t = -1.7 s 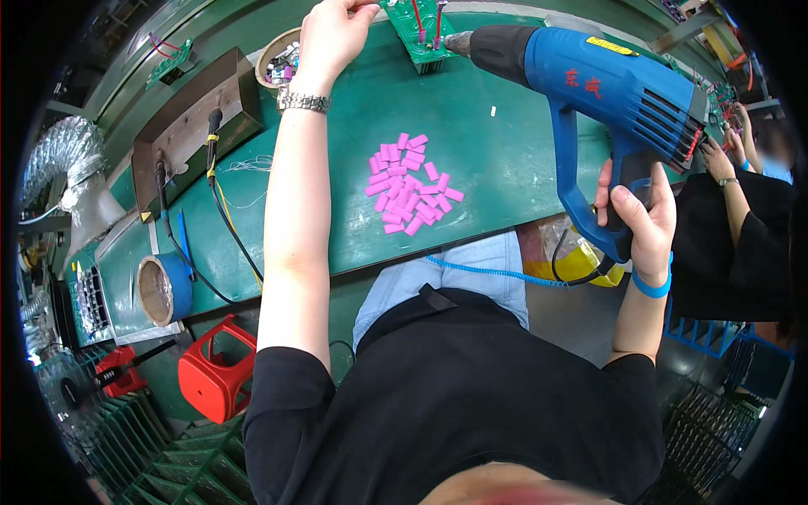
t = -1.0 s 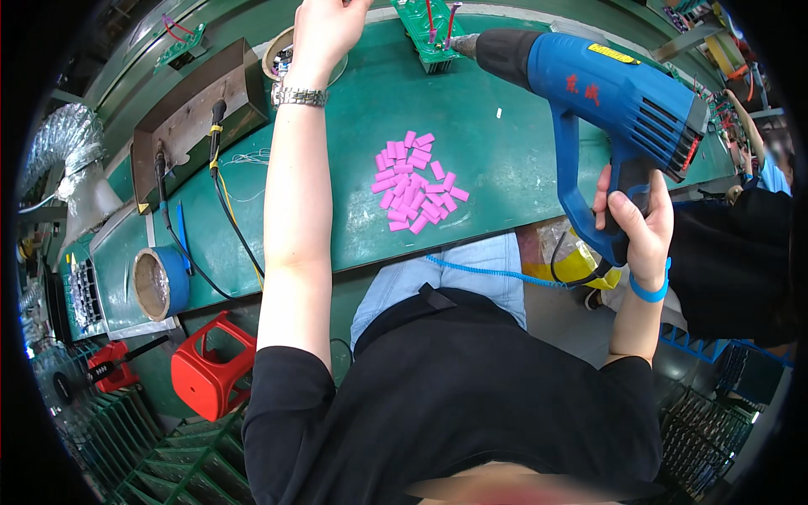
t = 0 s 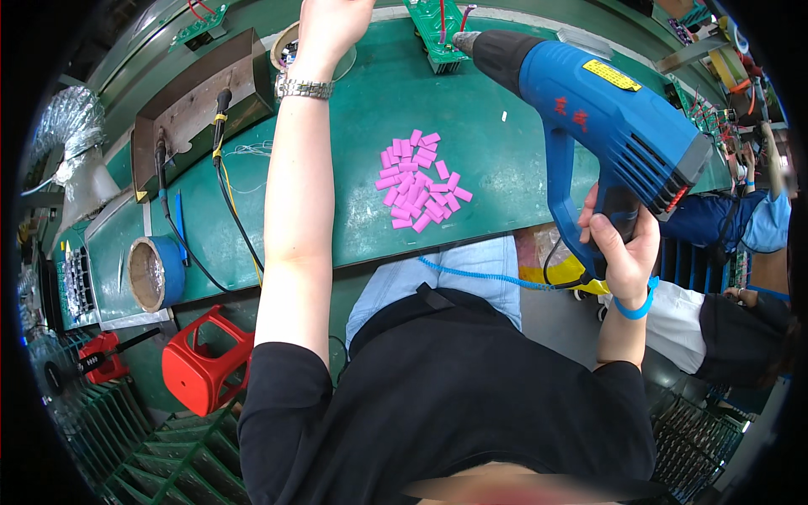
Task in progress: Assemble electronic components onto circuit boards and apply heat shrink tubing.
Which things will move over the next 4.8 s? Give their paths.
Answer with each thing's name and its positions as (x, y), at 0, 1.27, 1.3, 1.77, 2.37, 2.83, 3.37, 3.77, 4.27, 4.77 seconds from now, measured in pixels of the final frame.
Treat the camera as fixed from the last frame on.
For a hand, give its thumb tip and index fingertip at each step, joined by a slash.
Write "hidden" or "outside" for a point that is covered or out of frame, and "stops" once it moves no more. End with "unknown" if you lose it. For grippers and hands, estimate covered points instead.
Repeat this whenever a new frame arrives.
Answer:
blue heat gun: (596, 116) (600, 120) (600, 120) (593, 118) (585, 117) (582, 117) (673, 105) (612, 47) (599, 60) (609, 69)
right hand: (592, 219)/(601, 183) (593, 222)/(605, 187) (594, 221)/(606, 186) (588, 218)/(600, 181) (582, 215)/(593, 180) (576, 219)/(589, 186) (659, 147)/(651, 136) (612, 62)/(599, 60) (590, 79)/(604, 94) (456, 41)/(468, 22)

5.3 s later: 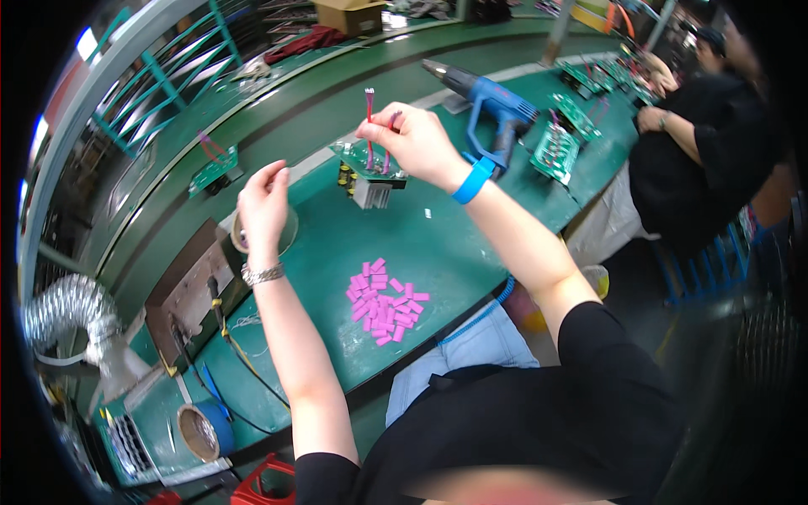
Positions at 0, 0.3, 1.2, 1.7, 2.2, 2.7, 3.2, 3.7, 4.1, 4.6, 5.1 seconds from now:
green circuit board with red wires: (370, 168) (554, 228) (593, 101) (589, 150) stops
green circuit board with red wires: (215, 172) (215, 172) (215, 172) (225, 166) (267, 122) (376, 191) (372, 200) stops
green circuit board with red wires: (583, 78) (583, 78) (583, 78) (583, 78) (583, 78) (583, 78) (583, 78) (583, 78) (583, 78) (583, 78) (541, 85)
pink heat shrink sleeve: hidden hidden hidden hidden hidden hidden (357, 276) (343, 267) (338, 250) (325, 262) (317, 268)
left hand: (284, 170)/(280, 164) (282, 168)/(280, 161) (290, 148)/(285, 152) (241, 147)/(243, 146) (246, 131)/(247, 128) (366, 222)/(346, 203) (364, 280)/(361, 263) (355, 268)/(353, 261) (340, 253)/(341, 238) (332, 264)/(327, 248) (318, 270)/(312, 257)
right hand: (369, 130)/(372, 131) (592, 169)/(585, 173) (587, 129)/(592, 130) (606, 182)/(612, 166) (590, 204)/(589, 190) (415, 275)/(404, 261) (395, 278)/(386, 269) (406, 262)/(399, 254) (404, 263)/(399, 252) (600, 83)/(594, 77) (555, 65)/(558, 71)

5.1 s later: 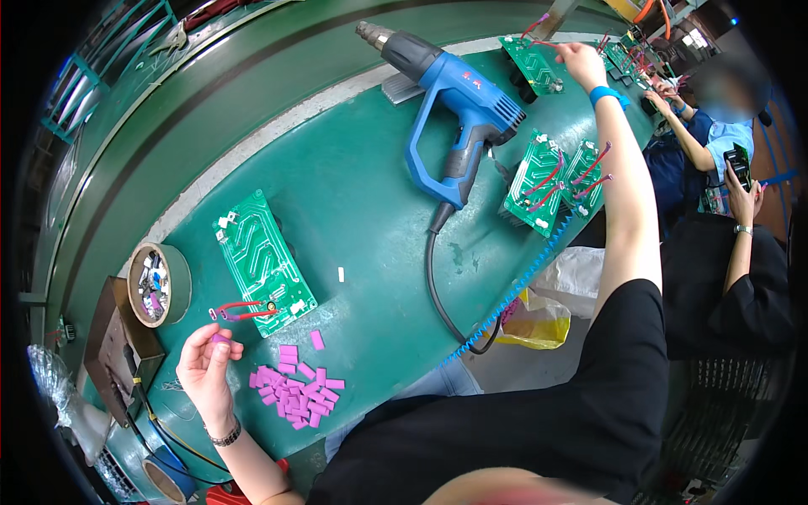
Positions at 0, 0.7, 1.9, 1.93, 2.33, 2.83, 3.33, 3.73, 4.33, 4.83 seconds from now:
green circuit board with red wires: (530, 66) (543, 66) (355, 261) stops
pink heat shrink sleeve: (221, 338) (229, 338) (264, 349) (264, 350) (248, 338) (242, 337) (257, 340) (251, 341) (247, 357) (249, 357)
pink heat shrink sleeve: (335, 384) (335, 384) (335, 384) (335, 384) (335, 384) (334, 380) (338, 341) stops
left hand: (222, 343)/(213, 324) (234, 343)/(228, 323) (270, 360)/(267, 334) (270, 360)/(267, 334) (256, 349)/(249, 321) (250, 345)/(245, 321) (263, 348)/(257, 325) (257, 350)/(251, 325) (249, 363)/(242, 337) (251, 365)/(245, 338)
right hand: (555, 44)/(556, 52) outside (389, 238)/(381, 215) (401, 237)/(390, 213) (394, 244)/(388, 211) (333, 367)/(324, 355) (345, 337)/(335, 327) (348, 344)/(333, 337) (380, 318)/(392, 279) (379, 319)/(393, 273)

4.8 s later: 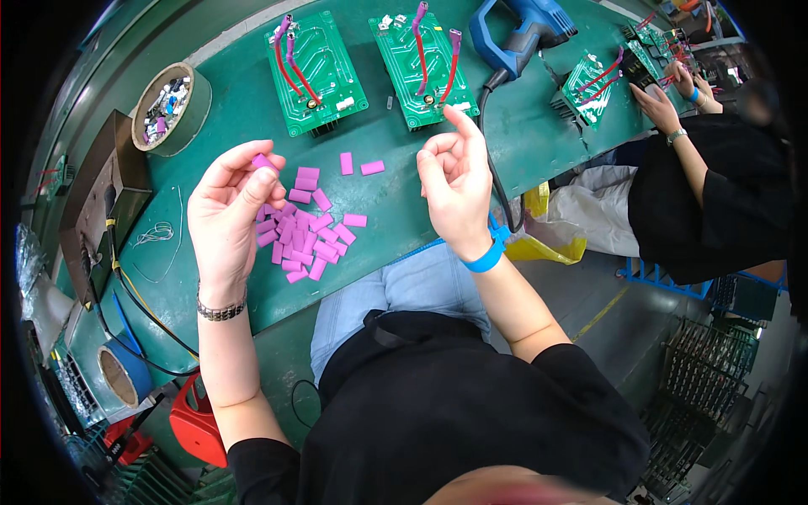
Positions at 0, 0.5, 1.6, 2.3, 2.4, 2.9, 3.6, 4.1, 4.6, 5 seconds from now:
green circuit board with red wires: (317, 73) (317, 73) (317, 73) (317, 73) (317, 73) (317, 73) (317, 73) (317, 73) (302, 48) (297, 36)
green circuit board with red wires: (424, 69) (424, 69) (424, 69) (507, 28) (528, 0) outside (600, 27) stops
pink heat shrink sleeve: (264, 164) (264, 166) (265, 163) (264, 156) (266, 152) (255, 164) (247, 101) outside (289, 8) (263, 15)
left hand: (265, 172)/(266, 142) (266, 172)/(266, 142) (268, 173)/(268, 142) (269, 160)/(270, 136) (270, 158)/(271, 134) (262, 164)/(262, 142) (248, 112)/(246, 82) (280, 6)/outside (265, 14)/outside (255, 17)/outside
right hand: (421, 156)/(446, 112) (405, 221)/(420, 212) (462, 95)/(478, 58) outside outside outside (650, 13)/outside (314, 66)/(323, 32) (274, 57)/(287, 50) (277, 58)/(284, 52)

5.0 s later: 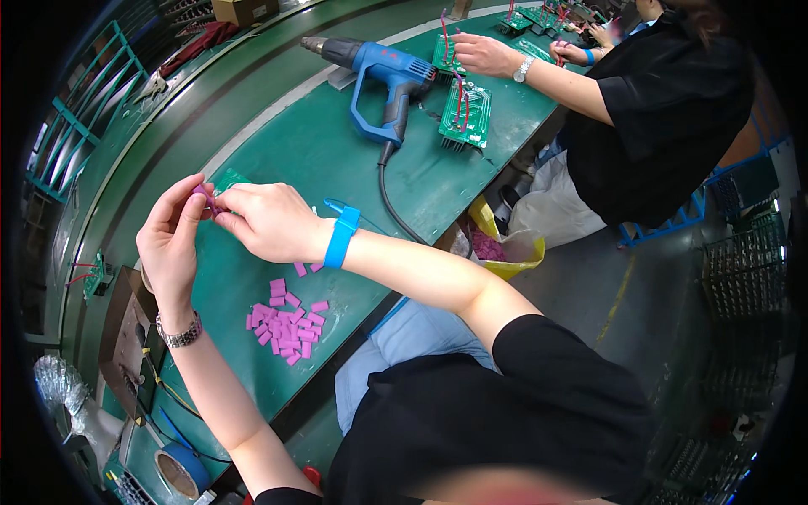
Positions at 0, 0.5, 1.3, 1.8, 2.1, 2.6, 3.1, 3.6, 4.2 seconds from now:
green circuit board with red wires: (230, 192) (218, 210) (241, 203) (240, 203) (243, 201) (241, 203) (241, 201) (216, 206) (239, 231)
pink heat shrink sleeve: (201, 191) (196, 183) (195, 198) (193, 203) (196, 199) (194, 201) (198, 211) (197, 204) (205, 189)
left hand: (196, 195)/(198, 175) (193, 191)/(190, 170) (189, 204)/(188, 179) (186, 210)/(185, 184) (189, 208)/(188, 179) (191, 209)/(189, 183) (192, 218)/(192, 192) (192, 208)/(188, 189) (202, 199)/(200, 178)

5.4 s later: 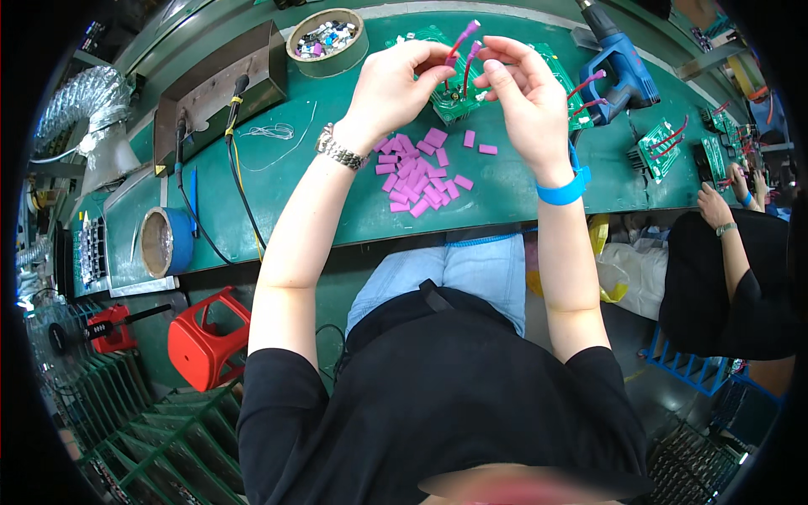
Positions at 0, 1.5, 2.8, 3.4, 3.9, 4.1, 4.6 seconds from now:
green circuit board with red wires: (447, 82) (460, 88) (433, 69) (447, 69) (441, 71) (431, 76) (438, 79)
green circuit board with red wires: outside outside outside outside outside (448, 4) (413, 38)
pink heat shrink sleeve: (470, 29) (469, 37) (465, 43) (416, 58) (434, 67) (432, 54) (470, 40)
pink heat shrink sleeve: (487, 149) (483, 38) (463, 55) (425, 65) (438, 76) (442, 68) (467, 59)
left hand: (450, 72)/(453, 52) (475, 64)/(464, 44) outside outside (396, 1)/outside (411, 16)/(409, 5) (397, 33)/(392, 14)
right hand: (492, 64)/(486, 42) (494, 35)/(497, 25) (465, 93)/(471, 89) (452, 110)/(463, 105) (460, 114)/(466, 108) (468, 116)/(460, 112) (467, 101)/(466, 95)

